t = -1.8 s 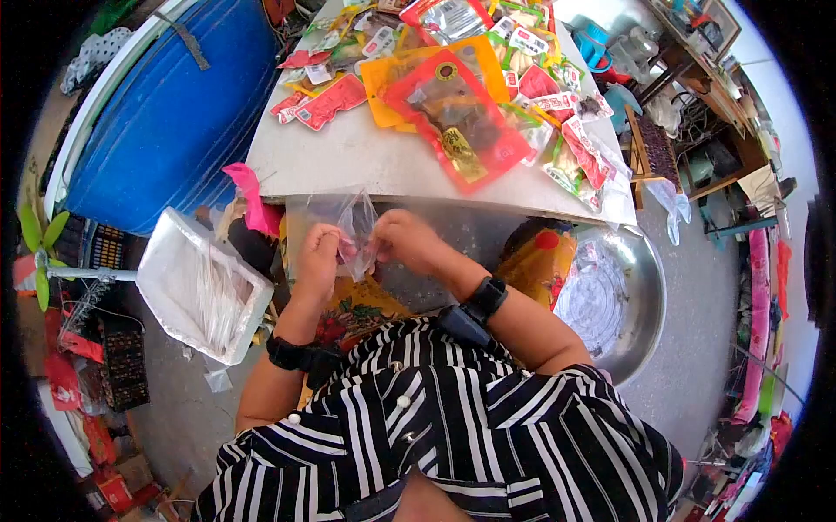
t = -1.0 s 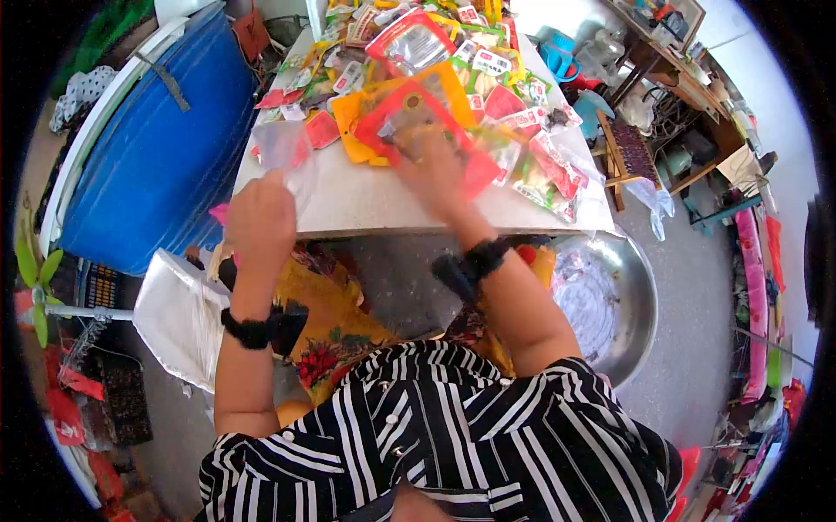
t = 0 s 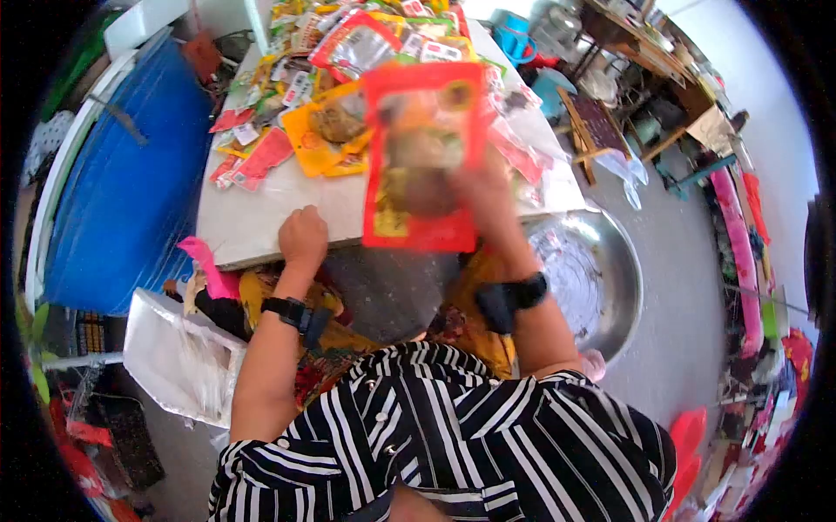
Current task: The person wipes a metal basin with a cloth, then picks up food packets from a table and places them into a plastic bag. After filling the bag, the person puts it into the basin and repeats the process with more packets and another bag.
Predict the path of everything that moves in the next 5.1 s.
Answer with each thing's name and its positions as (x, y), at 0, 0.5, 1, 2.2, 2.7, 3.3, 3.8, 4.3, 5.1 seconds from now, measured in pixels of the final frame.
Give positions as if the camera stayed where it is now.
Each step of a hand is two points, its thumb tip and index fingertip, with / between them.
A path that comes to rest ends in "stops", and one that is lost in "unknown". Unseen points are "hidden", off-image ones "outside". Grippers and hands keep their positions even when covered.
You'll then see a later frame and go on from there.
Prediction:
large red food packet with gold label: (422, 157) (593, 303) (571, 272) stops
large orange food packet: (333, 127) (333, 127) (333, 127) (616, 234) (609, 310) (590, 320) stops
large red and silver food packet: (355, 47) (355, 47) (355, 47) (355, 47) (355, 47) (355, 47) (353, 41) (363, 36) (528, 97)
right hand: (463, 174)/(460, 168) (608, 303)/(608, 298) (557, 161)/(558, 154) (652, 246)/(645, 239) (621, 312)/(623, 312) (574, 159)/(570, 157) (333, 67)/(345, 50) (331, 51)/(336, 44) (587, 95)/(582, 84)

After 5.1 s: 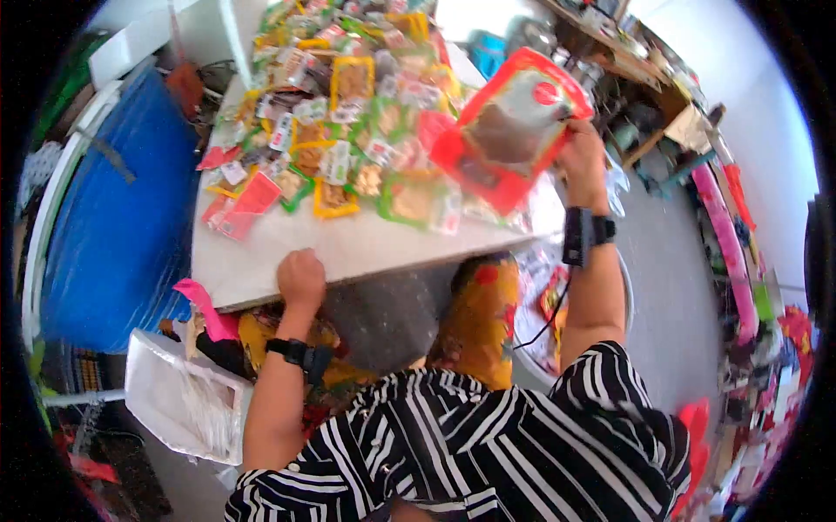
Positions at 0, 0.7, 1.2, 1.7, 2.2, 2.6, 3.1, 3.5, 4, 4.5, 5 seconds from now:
clear plastic bag: (261, 235) (277, 225) (272, 228) (251, 250) (275, 245) (272, 247) (275, 248) (279, 251) (268, 251) (265, 257) (279, 254)
large red and silver food packet: (512, 128) (594, 317) (546, 325) stops
green and white food packet: (421, 204) (421, 204) (421, 204) (421, 204) (407, 209) (371, 248) (373, 252) (368, 263) (355, 283) (337, 268) (333, 266)
left hand: (314, 258)/(310, 259) (315, 258)/(311, 251) (316, 258)/(312, 253) (299, 269)/(294, 270) (313, 270)/(309, 268) (319, 268)/(315, 267) (326, 262)/(321, 261) (335, 264)/(331, 257) (320, 263)/(317, 258) (315, 277)/(312, 264) (317, 281)/(315, 275)
right hand: (569, 121)/(563, 110) (601, 326)/(608, 326) (586, 328)/(591, 326) (457, 219)/(460, 209) (404, 230)/(416, 217) (401, 268)/(405, 256) (402, 249)/(403, 253) (384, 251)/(383, 248) (366, 267)/(365, 263) (358, 258)/(357, 257) (358, 263)/(357, 263)

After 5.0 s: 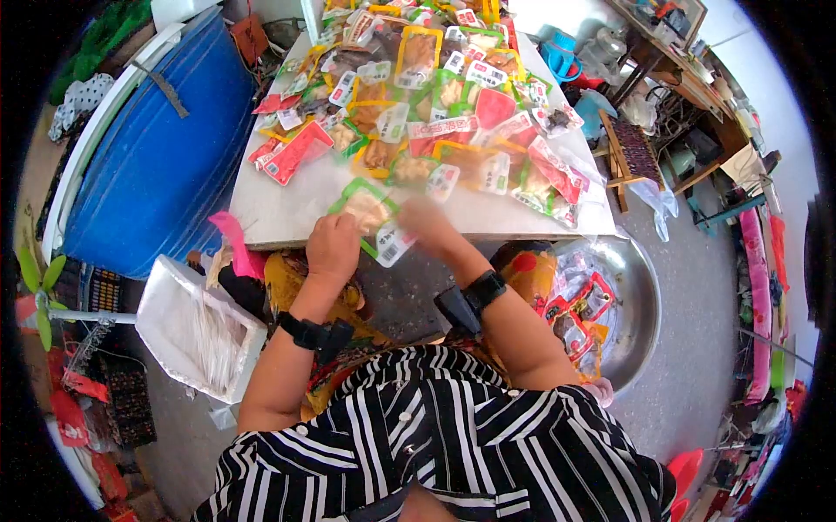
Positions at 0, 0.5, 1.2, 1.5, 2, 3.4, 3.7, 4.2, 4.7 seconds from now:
green and white food packet: (372, 221) (355, 213) (340, 195) stops
green and white food packet: (545, 196) (545, 196) (556, 199) (552, 195) (547, 190) (412, 213) (396, 212) (364, 214) (329, 222)
left hand: (353, 232)/(353, 225) (357, 237)/(357, 228) (366, 235)/(365, 228) (365, 235)/(364, 228) (365, 235)/(364, 229) (364, 219)/(361, 218) (373, 219)/(370, 217) (371, 227)/(369, 222) (368, 234)/(368, 224)
right hand: (398, 221)/(397, 222) (389, 227)/(388, 226) (520, 199)/(528, 183) (526, 198)/(528, 187) (512, 191)/(521, 174) (436, 221)/(429, 209) (412, 221)/(404, 208) (393, 217)/(397, 217) (363, 227)/(361, 234)

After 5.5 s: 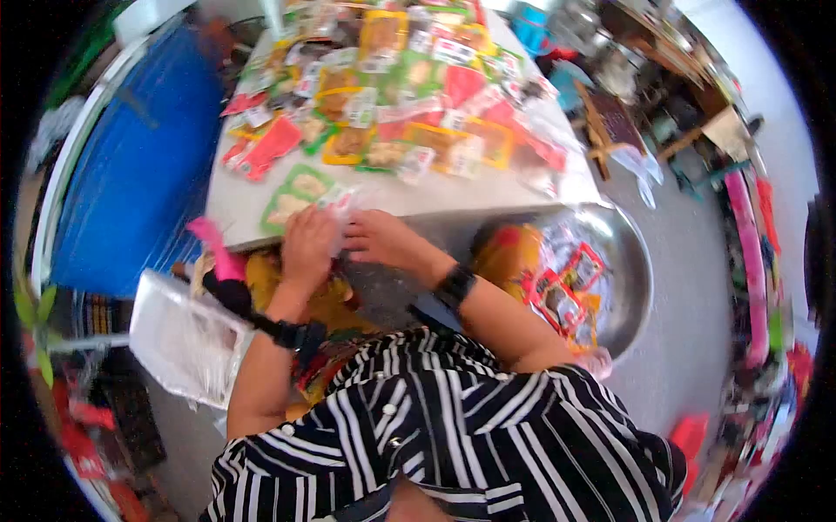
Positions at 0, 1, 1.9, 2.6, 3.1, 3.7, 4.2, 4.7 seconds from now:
clear plastic bag: (302, 201) (597, 281) hidden hidden hidden hidden hidden hidden
green and white food packet: (313, 188) (601, 272) hidden hidden hidden hidden hidden hidden
green and white food packet: (291, 211) (595, 292) hidden hidden hidden hidden hidden hidden
clear plastic bag: hidden hidden hidden hidden hidden (176, 331) (267, 256) (300, 251)
left hand: (332, 234)/(334, 219) (330, 275)/(326, 256) (277, 277)/(268, 263) (185, 345)/(179, 345) (175, 346)/(174, 347) (162, 329)/(168, 328) (230, 275)/(249, 262) (270, 270)/(287, 267)
right hand: (349, 236)/(346, 232) (606, 270)/(602, 268) (568, 237)/(569, 236) (531, 226)/(531, 222) (517, 228)/(519, 223) (477, 226)/(479, 220) (302, 265)/(302, 268) (329, 244)/(327, 254)

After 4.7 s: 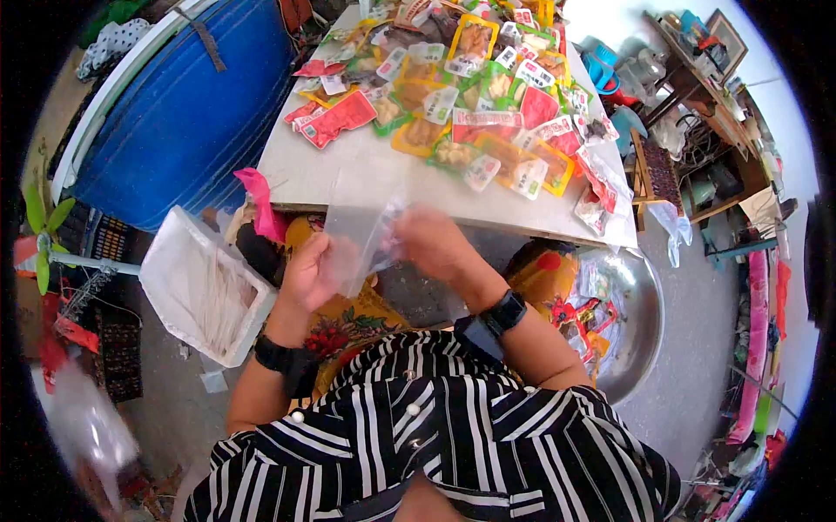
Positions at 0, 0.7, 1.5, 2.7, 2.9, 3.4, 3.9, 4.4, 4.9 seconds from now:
clear plastic bag: (362, 224) (398, 234) (410, 246) (434, 294) (436, 297) (434, 318) stops
left hand: (323, 236)/(341, 238) (391, 249)/(383, 221) (368, 229)/(379, 224) (433, 294)/(436, 296) (432, 293)/(438, 296) (427, 306)/(428, 309) (422, 311)/(424, 314) stops
right hand: (396, 225)/(391, 235) (408, 223)/(404, 225) (461, 264)/(458, 262) (441, 273)/(440, 272) (439, 282)/(438, 282) (429, 305)/(426, 305) (440, 327)/(431, 318) (439, 328)/(427, 313) (437, 325)/(426, 312)

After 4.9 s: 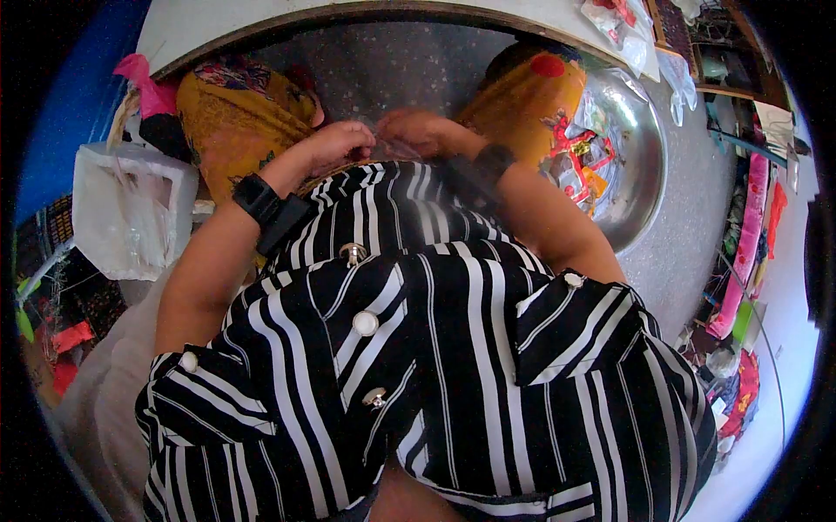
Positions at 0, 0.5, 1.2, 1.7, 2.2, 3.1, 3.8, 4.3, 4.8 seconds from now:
clear plastic bag: (387, 150) (386, 146) (385, 147) (388, 141) (381, 126) (338, 85) hidden (206, 11) (222, 4)
left hand: (370, 140)/(372, 145) (369, 141)/(371, 146) (369, 136)/(370, 142) (368, 122)/(371, 127) (365, 111)/(370, 115) (281, 89)/(288, 75) unknown
right hand: (393, 156)/(376, 141) (398, 151)/(381, 140) (378, 128)/(373, 130) (376, 122)/(372, 121) (373, 119)/(370, 112) (382, 37)/(373, 43) outside outside outside

